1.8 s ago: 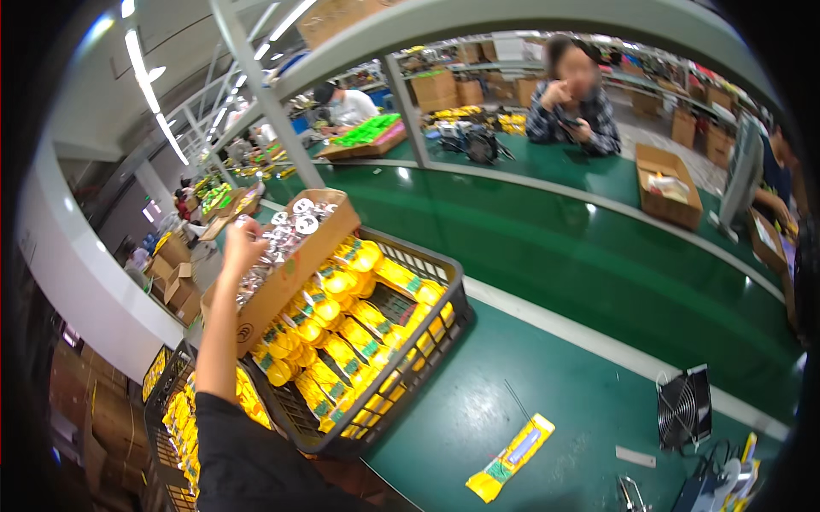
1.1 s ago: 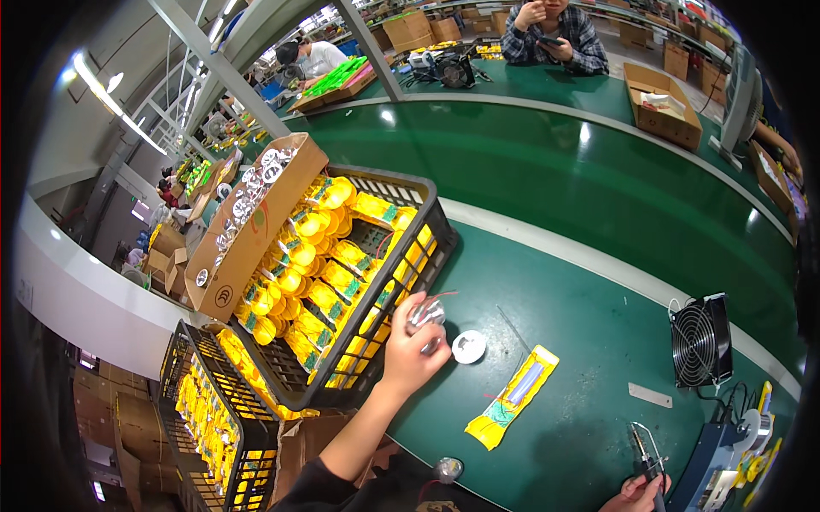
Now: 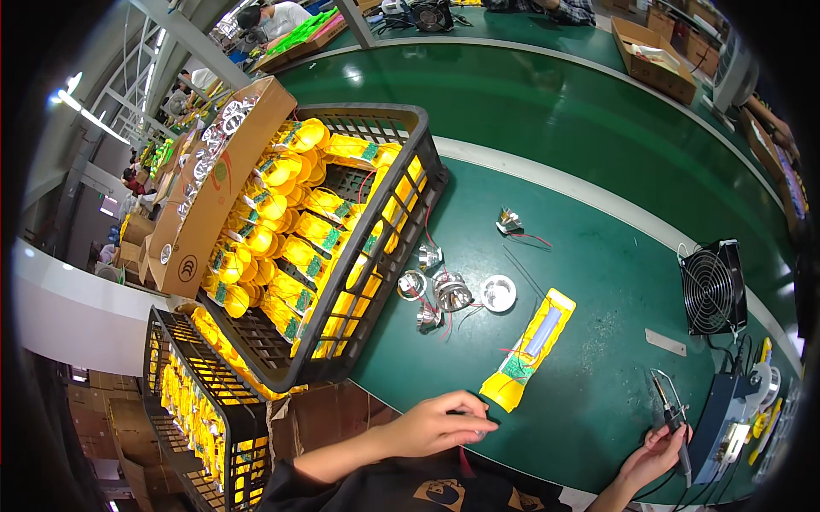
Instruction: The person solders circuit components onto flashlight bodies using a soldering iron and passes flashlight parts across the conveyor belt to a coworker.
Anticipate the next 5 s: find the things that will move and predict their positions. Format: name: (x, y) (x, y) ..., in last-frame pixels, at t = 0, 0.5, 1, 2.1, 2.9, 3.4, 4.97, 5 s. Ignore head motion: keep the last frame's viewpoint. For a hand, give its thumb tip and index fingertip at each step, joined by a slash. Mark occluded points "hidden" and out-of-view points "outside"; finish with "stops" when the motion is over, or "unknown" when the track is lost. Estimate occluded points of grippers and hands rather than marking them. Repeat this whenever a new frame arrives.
soldering iron: (675, 422) (660, 416) (616, 411) (593, 417) (589, 415) (587, 414) (602, 413) (603, 413)
silver reflector with wires: (471, 433) (461, 408) (460, 408) hidden (470, 410) (470, 410) hidden hidden
left hand: (478, 437)/(494, 423) (466, 398)/(480, 391) (489, 407)/(482, 406) unknown
right hand: (686, 428)/(681, 418) (675, 417)/(668, 412) (626, 413)/(632, 406) (597, 421)/(612, 411) (595, 419)/(611, 409) (595, 419)/(610, 411) (615, 420)/(622, 411) (617, 420)/(623, 411)

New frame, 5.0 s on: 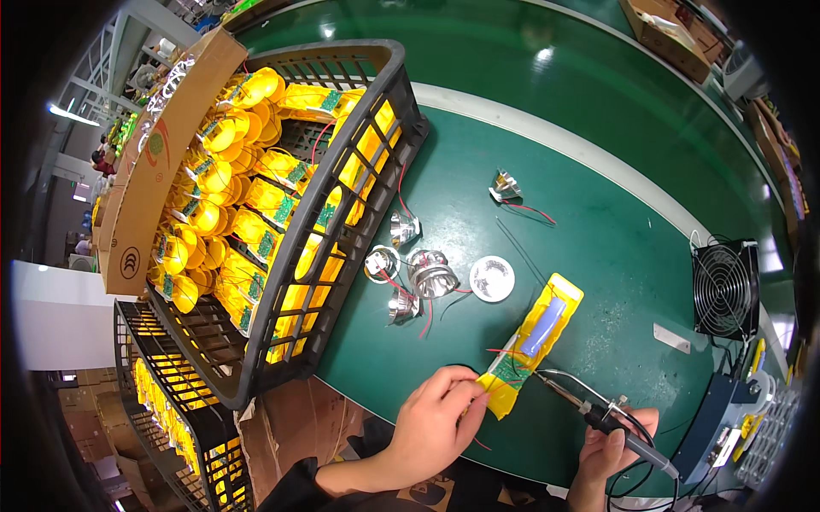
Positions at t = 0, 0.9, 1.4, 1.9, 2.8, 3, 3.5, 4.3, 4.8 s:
soldering iron: (605, 420) (613, 420) (621, 421) (618, 409) (582, 423) (581, 423) (580, 423) (579, 424) (605, 424)
yellow flashlight body with battery: (532, 344) (514, 339) (509, 350) stops
left hand: (480, 398)/(476, 394) (495, 409)/(491, 405) (455, 430)/(454, 424) (459, 431)/(467, 423) (478, 409)/(470, 410) (477, 410)/(469, 411) (478, 409)/(469, 409) (477, 405)/(469, 406) (463, 394)/(460, 390)
right hand: (621, 432)/(624, 416) (627, 427)/(632, 414) (638, 427)/(638, 415) (636, 414)/(634, 408) (592, 433)/(603, 414) (591, 432)/(603, 414) (589, 431)/(603, 414) (592, 431)/(605, 416) (624, 436)/(626, 416)

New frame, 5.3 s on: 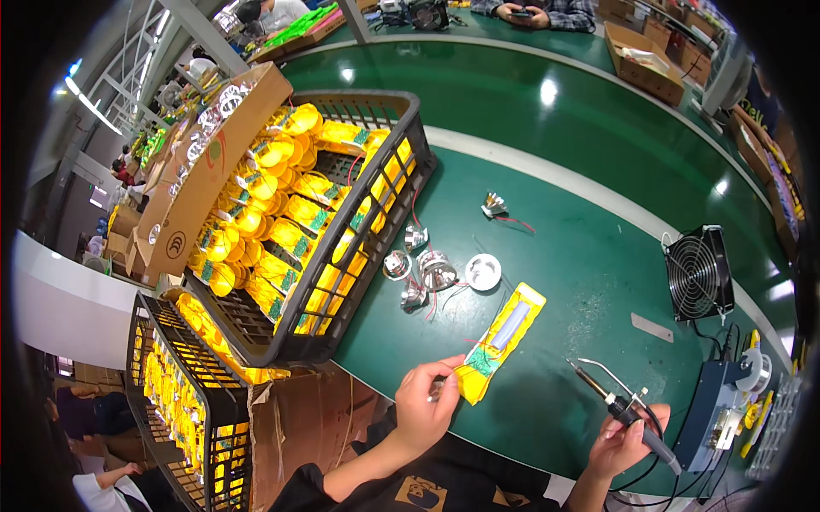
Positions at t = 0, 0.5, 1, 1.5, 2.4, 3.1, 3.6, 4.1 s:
soldering iron: (623, 411) (637, 430) hidden hidden hidden (626, 412) (638, 420) (642, 420)
yellow flashlight body with battery: (501, 343) (603, 229) (601, 112) (616, 97) stops
yellow flashlight body: hidden hidden hidden hidden (337, 147) (446, 241) (548, 343) (543, 361)
yellow flashlight body: hidden hidden hidden hidden hidden (449, 223) (455, 256) (455, 256)
silver reflector with wires: (436, 388) (491, 316) (555, 215) (602, 117) stops
left hand: (458, 378)/(449, 368) (593, 261)/(570, 236) (613, 131)/(593, 116) (548, 102)/(531, 97) (333, 117)/(344, 128) (455, 274)/(425, 239) (537, 387)/(533, 337) (493, 285)/(504, 248)
right hand: (642, 420)/(641, 412) (645, 438)/(641, 436) (657, 435)/(640, 431) (647, 426)/(639, 430) (636, 428)/(634, 426) (638, 430)/(630, 427) (647, 434)/(642, 429) (649, 434)/(645, 430)

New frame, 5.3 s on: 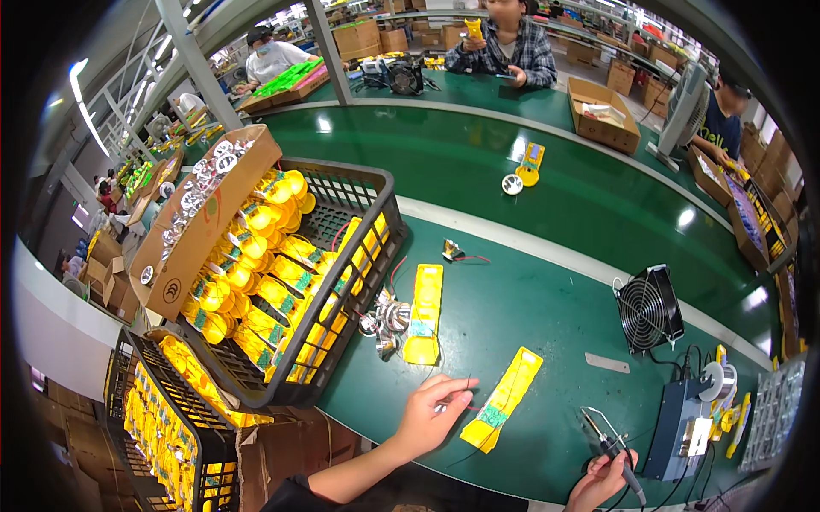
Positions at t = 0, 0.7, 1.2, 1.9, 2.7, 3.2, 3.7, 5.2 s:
soldering iron: (615, 449) (566, 447) (560, 451) stops
silver reflector with wires: (439, 406) (439, 432) (440, 431) (443, 428) stops
left hand: (470, 394)/(472, 391) (465, 434)/(462, 432) (465, 436)/(460, 435) (468, 434)/(461, 434) stops
right hand: (627, 451)/(619, 453) (572, 443)/(577, 442) (566, 447)/(575, 445) stops

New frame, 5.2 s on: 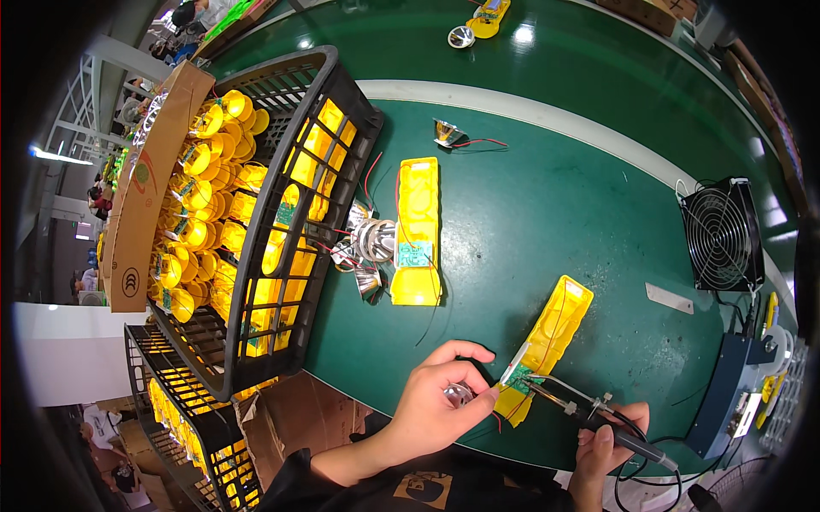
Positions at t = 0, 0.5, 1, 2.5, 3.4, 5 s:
yellow flashlight body: (545, 349) (545, 349) (545, 349) (526, 354) stops
left hand: (493, 393)/(482, 398) (492, 392)/(480, 398) (492, 392)/(481, 400) (452, 420)/(469, 416) (486, 403)/(484, 404) (490, 407)/(485, 412)
right hand: (608, 425)/(617, 413) (607, 425)/(617, 414) (607, 427)/(617, 414) (617, 425)/(623, 411) (604, 433)/(615, 417) (597, 437)/(612, 422)

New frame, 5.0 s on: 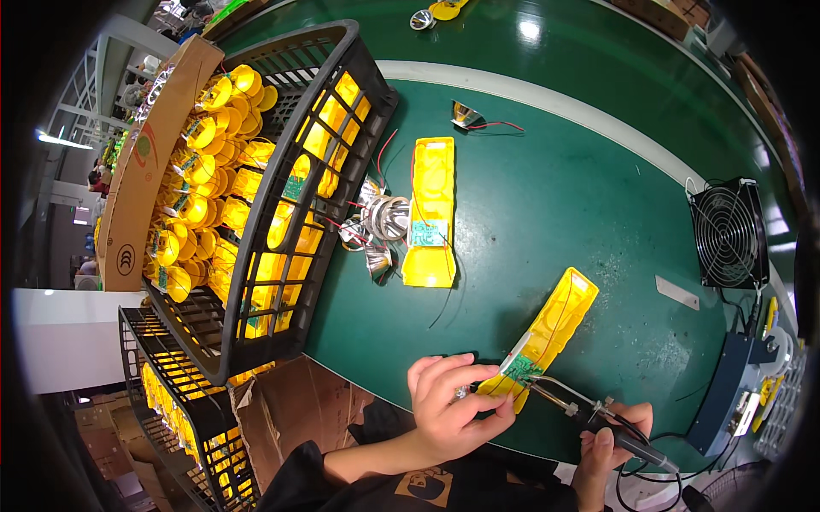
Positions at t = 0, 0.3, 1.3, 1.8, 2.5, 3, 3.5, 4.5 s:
soldering iron: (598, 421) (599, 420) (600, 421) (599, 421) (612, 422) (618, 419) (621, 407) hidden
yellow flashlight body: (541, 340) (541, 340) (541, 340) (542, 341) (540, 341) (541, 338) (513, 332) (277, 373)
left hand: (498, 396)/(494, 400) (499, 396)/(496, 400) (497, 395)/(494, 399) (499, 393)/(495, 397) (502, 395)/(496, 397) (492, 387)/(493, 378) (462, 356)/(456, 352) (306, 445)/(282, 412)
right hand: (606, 428)/(619, 415) (610, 428)/(621, 413) (608, 432)/(620, 419) (607, 431)/(619, 418) (628, 428)/(629, 414) (632, 424)/(630, 412) (630, 408)/(631, 399) (649, 354)/(648, 342)

